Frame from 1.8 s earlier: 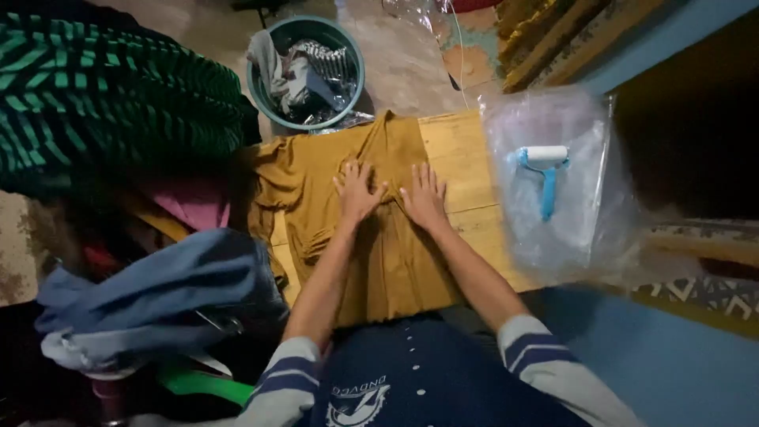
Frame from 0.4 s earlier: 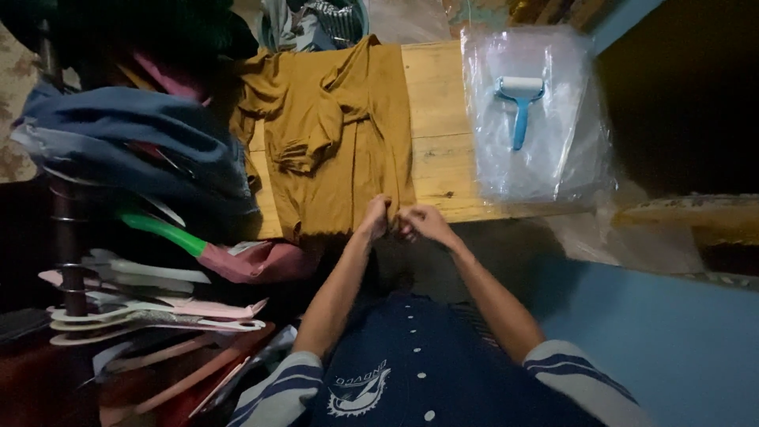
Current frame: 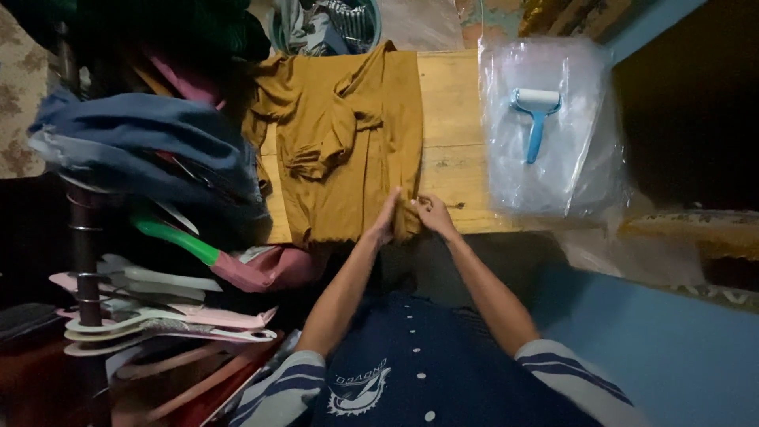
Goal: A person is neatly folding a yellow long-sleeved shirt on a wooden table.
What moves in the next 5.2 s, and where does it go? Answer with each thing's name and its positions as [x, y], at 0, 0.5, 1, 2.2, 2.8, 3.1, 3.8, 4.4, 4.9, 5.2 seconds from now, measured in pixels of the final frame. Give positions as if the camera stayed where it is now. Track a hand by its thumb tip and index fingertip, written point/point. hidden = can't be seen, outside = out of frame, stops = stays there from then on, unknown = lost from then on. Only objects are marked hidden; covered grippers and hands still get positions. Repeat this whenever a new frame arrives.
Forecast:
left hand: [404, 184]/[412, 199] [390, 194]/[388, 209] [380, 211]/[383, 222] [366, 182]/[360, 164] [399, 223]/[388, 225] [391, 225]/[378, 216] [381, 216]/[372, 219] [363, 209]/[357, 209] [361, 218]/[354, 223] [359, 204]/[352, 206]
right hand: [417, 203]/[415, 194] [427, 204]/[427, 208] [422, 209]/[430, 214] [415, 195]/[430, 184] [419, 216]/[433, 197] [416, 227]/[429, 213] [427, 214]/[443, 205] [441, 208]/[442, 215] [422, 239]/[430, 238] [429, 214]/[441, 206]

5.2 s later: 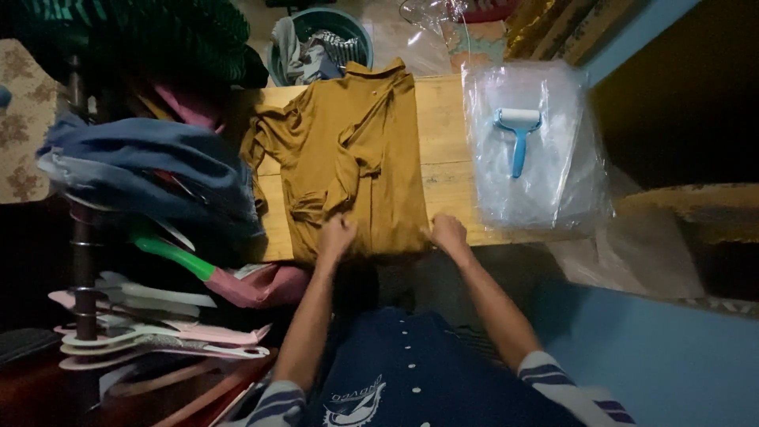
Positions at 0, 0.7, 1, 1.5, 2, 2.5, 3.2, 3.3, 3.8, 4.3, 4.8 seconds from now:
mustard yellow long-sleeved shirt: [351, 166] [352, 163] [350, 161] [347, 153] [348, 149] [345, 145] [349, 145] [350, 149] [345, 154] [347, 157] [352, 162]
left hand: [353, 223]/[346, 226] [350, 177]/[343, 166] [344, 182]/[348, 180] [366, 184]/[362, 175] [354, 171]/[349, 137] [355, 160]/[342, 131] [333, 162]/[358, 171] [335, 167]/[360, 174] [330, 182]/[335, 193] [346, 201]/[337, 181] [421, 248]/[419, 231]
right hand: [420, 232]/[432, 224] [397, 116]/[403, 90] [397, 101]/[402, 78] [385, 99]/[387, 106] [364, 137]/[373, 145] [343, 176]/[364, 159] [358, 173]/[366, 154] [356, 185]/[377, 163] [339, 206]/[342, 193] [351, 228]/[347, 232] [410, 215]/[415, 218]

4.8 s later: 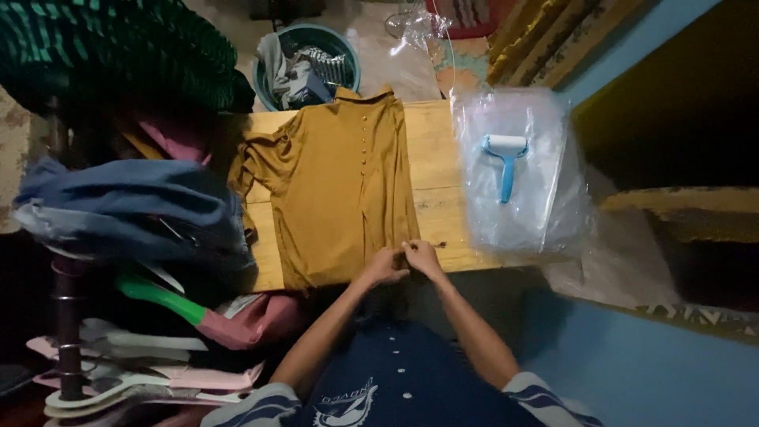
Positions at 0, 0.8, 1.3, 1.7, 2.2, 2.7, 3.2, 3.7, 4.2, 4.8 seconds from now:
mustard yellow long-sleeved shirt: [342, 190] [343, 182] [337, 180] [334, 179] [337, 173] [343, 171] [351, 171] [354, 164] [361, 163] [343, 165]
left hand: [412, 276]/[410, 257] [366, 200]/[363, 212] [359, 198]/[358, 203] [352, 202]/[352, 206] [357, 194]/[355, 203] [390, 116]/[391, 108] [400, 114]/[400, 96] [397, 114]/[397, 101] [401, 99]/[403, 93] [390, 187]/[381, 163]
right hand: [400, 243]/[405, 245] [410, 125]/[406, 119] [386, 116]/[390, 114] [388, 109]/[388, 111] [390, 98]/[397, 95] [402, 176]/[413, 173] [410, 176]/[414, 180] [410, 183]/[414, 179] [416, 177]/[416, 172] [386, 217]/[395, 191]

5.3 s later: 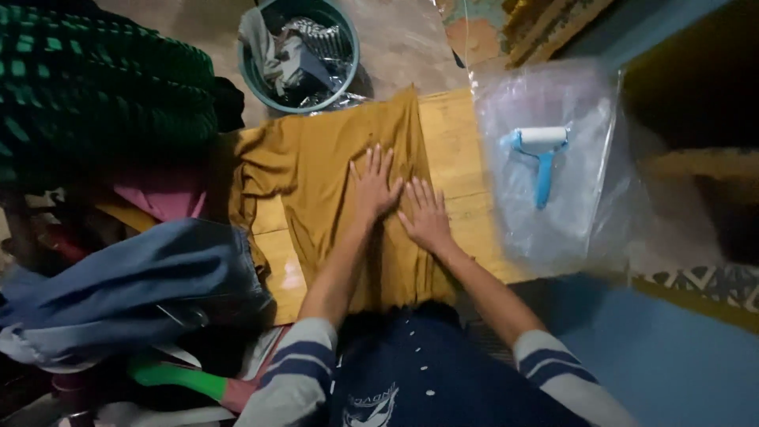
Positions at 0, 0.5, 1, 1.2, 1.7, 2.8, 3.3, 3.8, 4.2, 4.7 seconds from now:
mustard yellow long-sleeved shirt: [356, 199] [355, 206] [357, 213] [358, 214] [361, 217] [363, 224] [363, 228] [361, 225] stops
left hand: [403, 180]/[393, 150] [396, 234]/[387, 225] [412, 272]/[405, 278] [420, 269]/[411, 272] [410, 279]/[408, 285] [389, 294]/[384, 294] [400, 286]/[394, 291] [407, 281]/[402, 285] [398, 289]/[393, 291] [383, 295]/[364, 275]
right hand: [398, 215]/[407, 184] [438, 258]/[439, 254] [429, 260]/[435, 259] [434, 264]/[441, 251] [447, 276]/[457, 263] [457, 312]/[468, 311] [422, 310]/[430, 286] [418, 306]/[422, 300] [440, 289]/[449, 278] [442, 281]/[450, 284]

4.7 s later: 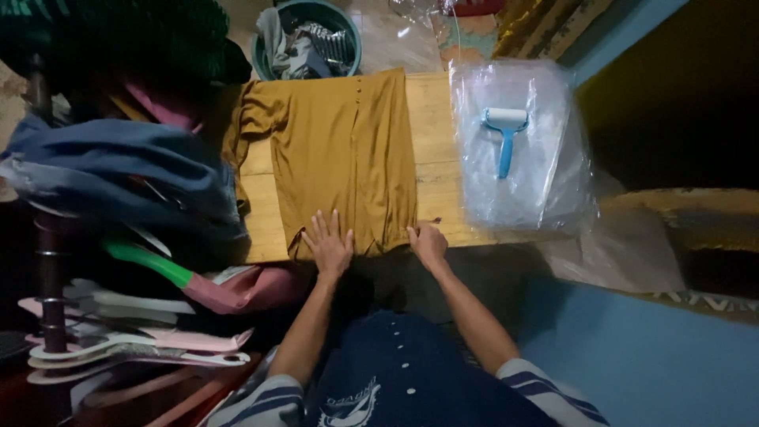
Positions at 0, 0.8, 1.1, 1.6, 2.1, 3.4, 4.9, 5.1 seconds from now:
mustard yellow long-sleeved shirt: [339, 161] [366, 163] [362, 161] [351, 153] [351, 151] [369, 151] stops
left hand: [350, 230]/[335, 211] [352, 245]/[343, 236] [339, 210]/[334, 202] [280, 133]/[265, 116] [271, 159]/[247, 157] [363, 175]/[363, 160] [336, 80]/[338, 68] [343, 135]/[335, 128]
right hand: [406, 230]/[415, 236] [437, 259]/[450, 265] [408, 202]/[416, 190] [388, 109]/[404, 88] [380, 101]/[395, 83] [356, 125]/[360, 125] [365, 125]/[373, 123] [361, 143]/[374, 125]

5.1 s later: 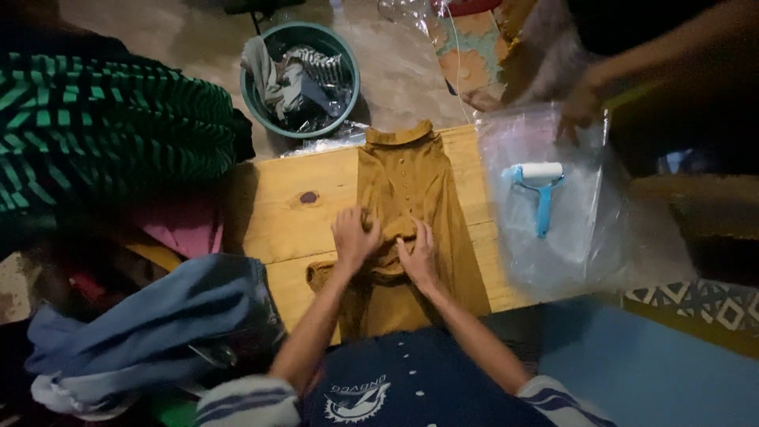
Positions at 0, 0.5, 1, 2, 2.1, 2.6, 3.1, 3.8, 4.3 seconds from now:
mustard yellow long-sleeved shirt: [406, 235] [405, 241] [403, 248] [412, 247] [413, 247] [419, 235] [420, 241] [429, 254] [427, 244]
left hand: [376, 223]/[366, 214] [352, 270]/[338, 261] [333, 261]/[337, 262] [381, 295]/[367, 297] [398, 299]/[370, 298] [403, 293]/[394, 300] [417, 298]/[401, 300] [417, 318]/[405, 311] [403, 282]/[412, 275]
right hand: [401, 238]/[412, 216] [404, 257]/[413, 241] [398, 271]/[402, 264] [429, 193]/[431, 185] [427, 199]/[427, 171] [427, 268]/[433, 254] [405, 317]/[414, 301] [408, 372]/[423, 362] [416, 343]/[424, 341]

